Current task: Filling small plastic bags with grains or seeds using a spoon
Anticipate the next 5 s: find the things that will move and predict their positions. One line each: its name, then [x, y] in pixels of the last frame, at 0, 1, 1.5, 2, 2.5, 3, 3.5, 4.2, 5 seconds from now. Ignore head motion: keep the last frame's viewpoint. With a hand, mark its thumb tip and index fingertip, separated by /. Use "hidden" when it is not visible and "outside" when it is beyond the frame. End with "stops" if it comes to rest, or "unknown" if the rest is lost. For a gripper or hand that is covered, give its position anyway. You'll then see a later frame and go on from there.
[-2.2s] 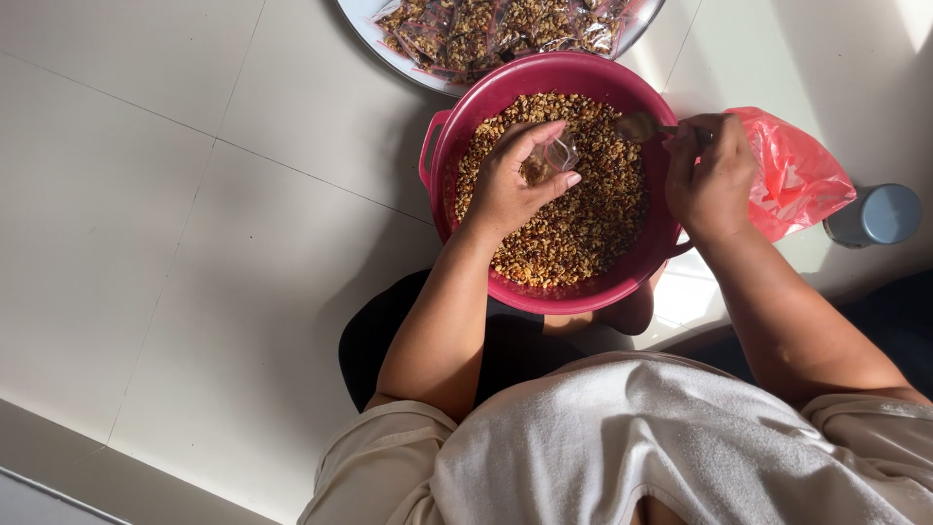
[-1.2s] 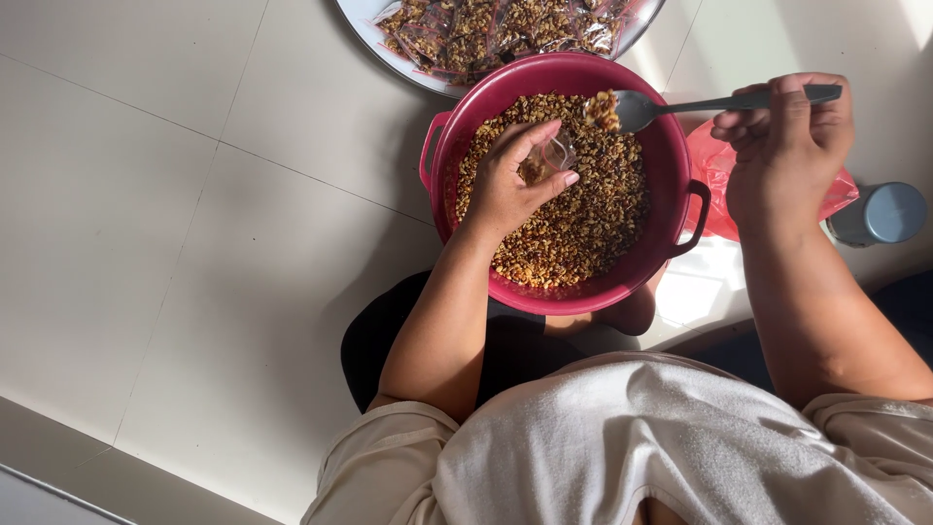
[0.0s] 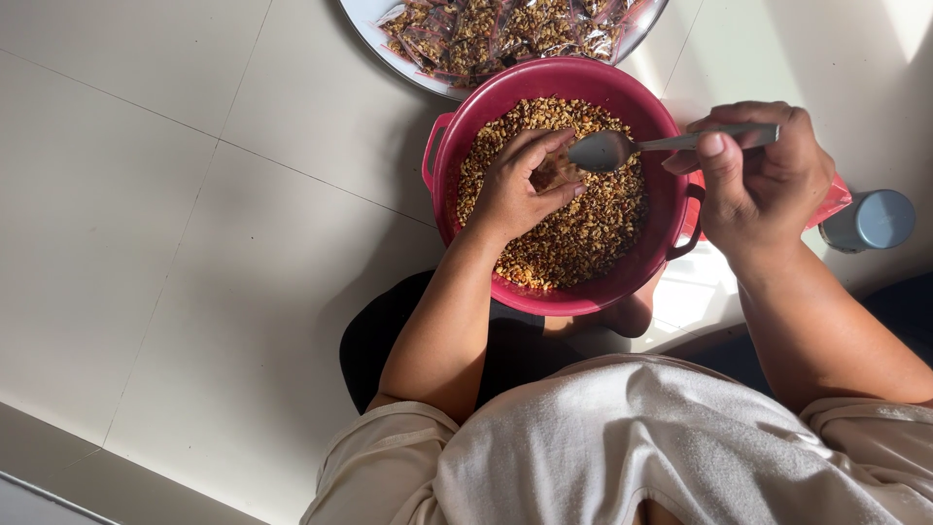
metal spoon: [671, 143] [597, 143] [700, 101] [690, 119] [687, 123] [669, 135] [674, 127] [579, 180] [579, 180]
small clear zip bag: [554, 169] [542, 153] [544, 159] [551, 165] [554, 167] [553, 171] [556, 167] [564, 160] [566, 148]
left hand: [577, 190]/[573, 133] [569, 169]/[550, 113] [568, 177]/[556, 125] [576, 185]/[565, 130] [575, 187]/[569, 132] [578, 189]/[569, 135] [577, 187]/[569, 133] [554, 160]/[572, 128] [565, 161]/[566, 146]
right hand: [704, 131]/[724, 122] [640, 117]/[638, 124] [776, 70]/[782, 72] [762, 78]/[775, 78] [746, 78]/[768, 77] [721, 96]/[742, 93] [721, 96]/[736, 90] [606, 161]/[602, 124] [583, 156]/[592, 154]

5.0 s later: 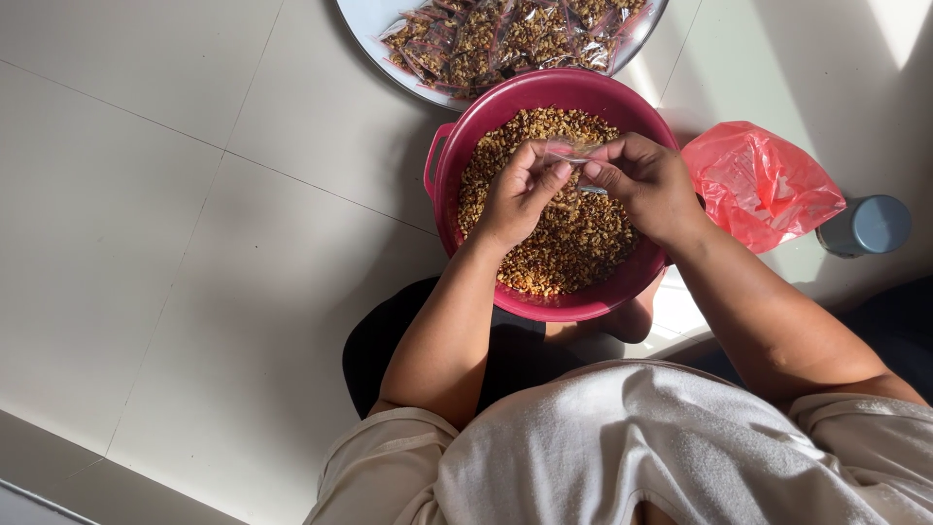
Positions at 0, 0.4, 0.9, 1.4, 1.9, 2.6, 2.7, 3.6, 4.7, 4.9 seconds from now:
small clear zip bag: [567, 157] [573, 164] [576, 170] [576, 174] [576, 172] [583, 166] [582, 167] [537, 38] [551, 37] [551, 37]
left hand: [566, 170]/[567, 155] [565, 165]/[568, 162] [570, 172]/[573, 171] [569, 175]/[569, 174] [565, 170]/[565, 174] [577, 193]/[568, 179] [580, 188]/[573, 171] [601, 218]/[602, 186] [584, 204]/[579, 199] [581, 205]/[579, 194]
right hand: [584, 165]/[593, 163] [582, 169]/[592, 174] [582, 175]/[590, 178] [584, 181]/[588, 178] [584, 178]/[592, 179] [579, 177]/[585, 166] [579, 172]/[589, 166] [547, 36]/[544, 34] [719, 201]/[716, 202] [716, 197]/[727, 215]

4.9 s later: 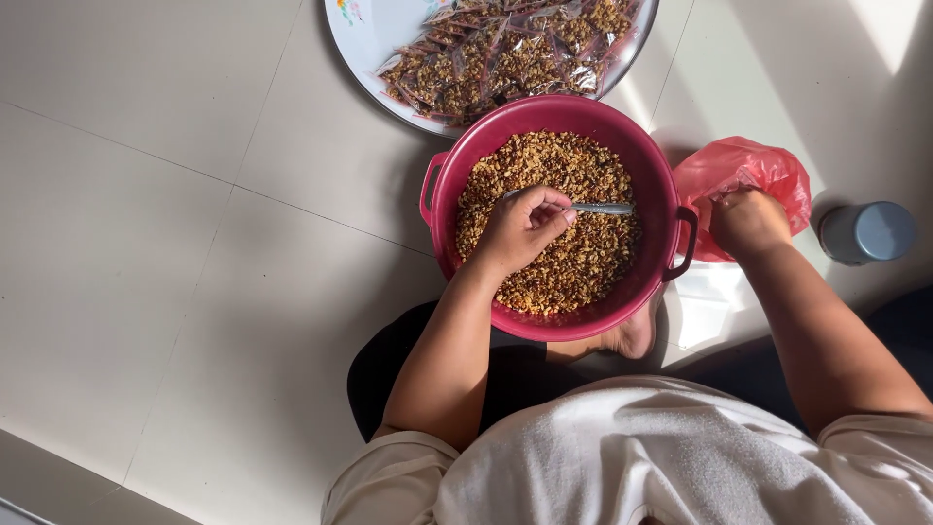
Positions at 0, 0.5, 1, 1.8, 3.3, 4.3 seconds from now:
metal spoon: [574, 206] [574, 206] [574, 206] [574, 206] [587, 204] [564, 177]
small clear zip bag: hidden [666, 162] [604, 223] [572, 201] [559, 202] [533, 182]
left hand: [571, 221]/[570, 210] [594, 234]/[602, 206] [575, 218]/[580, 219] [590, 225]/[583, 230] [582, 223]/[572, 174] [557, 190]/[543, 148]
right hand: [710, 204]/[723, 221] [695, 174]/[691, 170] [631, 220]/[625, 219] [589, 213]/[588, 204] [627, 214]/[631, 206] [592, 158]/[586, 156]

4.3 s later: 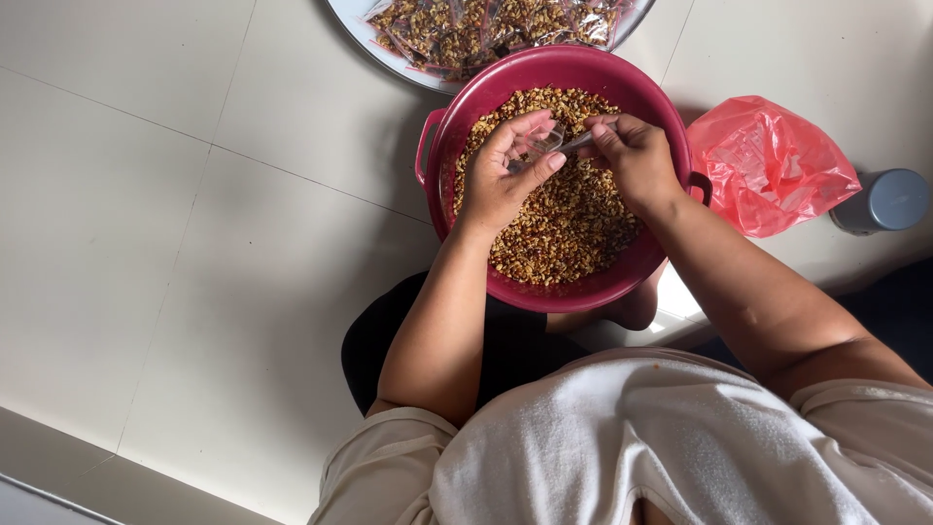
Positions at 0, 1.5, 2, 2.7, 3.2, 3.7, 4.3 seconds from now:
metal spoon: [569, 146] [710, 125] [703, 124] [695, 131] [701, 134] [612, 141] [601, 180]
small clear zip bag: [536, 150] [548, 163] [562, 175] [564, 177] [566, 174] [548, 163] [549, 159]
left hand: [561, 159]/[548, 113] [575, 179]/[561, 133] [588, 199]/[582, 144] [587, 201]/[582, 148] [586, 199]/[579, 145] [580, 179]/[568, 125] [577, 176]/[565, 122]
right hand: [599, 126]/[592, 124] [784, 83]/[787, 80] [772, 85]/[771, 80] [746, 98]/[753, 91] [766, 109]/[770, 101] [659, 124]/[656, 125] [642, 147]/[641, 149]

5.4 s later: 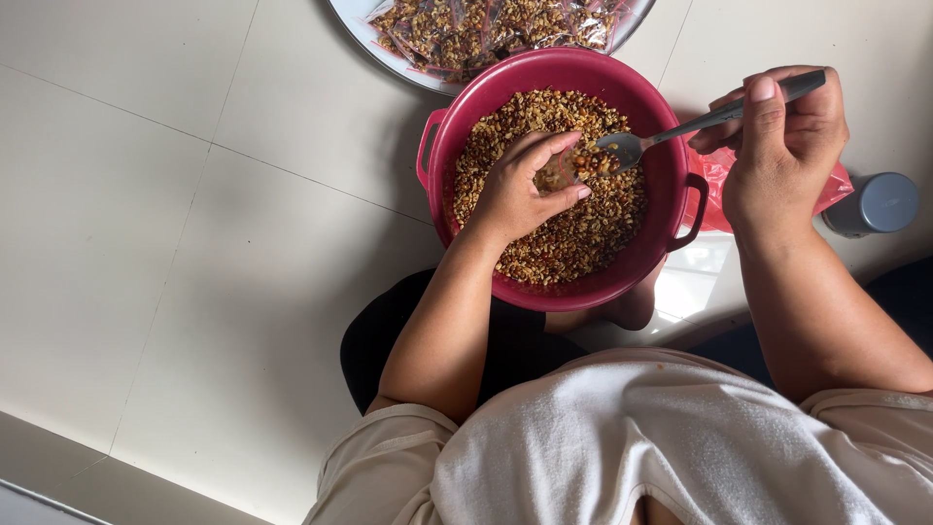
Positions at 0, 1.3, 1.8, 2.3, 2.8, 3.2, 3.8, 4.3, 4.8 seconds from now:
metal spoon: [700, 122] [666, 103] [589, 161] [585, 197] [725, 108] [700, 118] [698, 118] [686, 133] [665, 148]
small clear zip bag: [557, 169] [548, 157] [545, 154] [546, 153] [547, 161] [555, 168] stops
left hand: [583, 193]/[577, 134] [573, 171]/[561, 123] [572, 172]/[557, 117] [570, 168]/[557, 114] [572, 177]/[561, 126] [582, 191]/[575, 131] stops
right hand: [770, 82]/[765, 87] [733, 83]/[729, 88] [611, 144]/[609, 147] [625, 157]/[624, 159] [812, 70]/[812, 69] [776, 74]/[778, 80] [762, 77]/[767, 79] [734, 108]/[755, 97] [691, 90]/[701, 89]

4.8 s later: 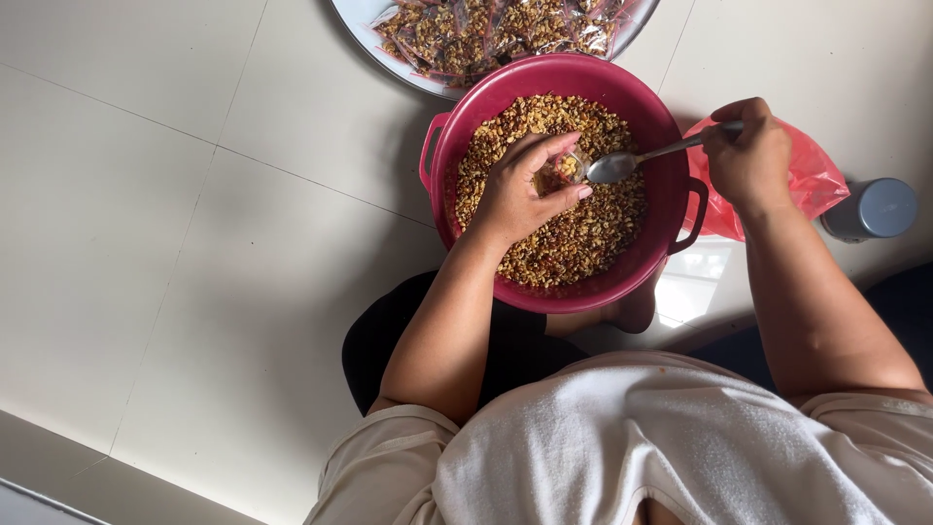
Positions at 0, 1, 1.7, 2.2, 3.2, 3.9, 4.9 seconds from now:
metal spoon: [668, 149] hidden hidden hidden hidden hidden [565, 187]
small clear zip bag: [561, 171] [584, 162] [579, 168] [576, 172] [579, 173] [587, 159] outside
left hand: [585, 193]/[577, 134] [586, 193]/[584, 169] [587, 184]/[587, 167] [592, 186]/[590, 171] [578, 169]/[581, 171] [583, 191]/[577, 177] [578, 198]/[579, 168]
right hand: [695, 91]/[705, 90] [609, 160]/[617, 162] [607, 175]/[613, 171] [603, 172]/[608, 175] [595, 172]/[598, 172] [589, 176]/[596, 160] outside

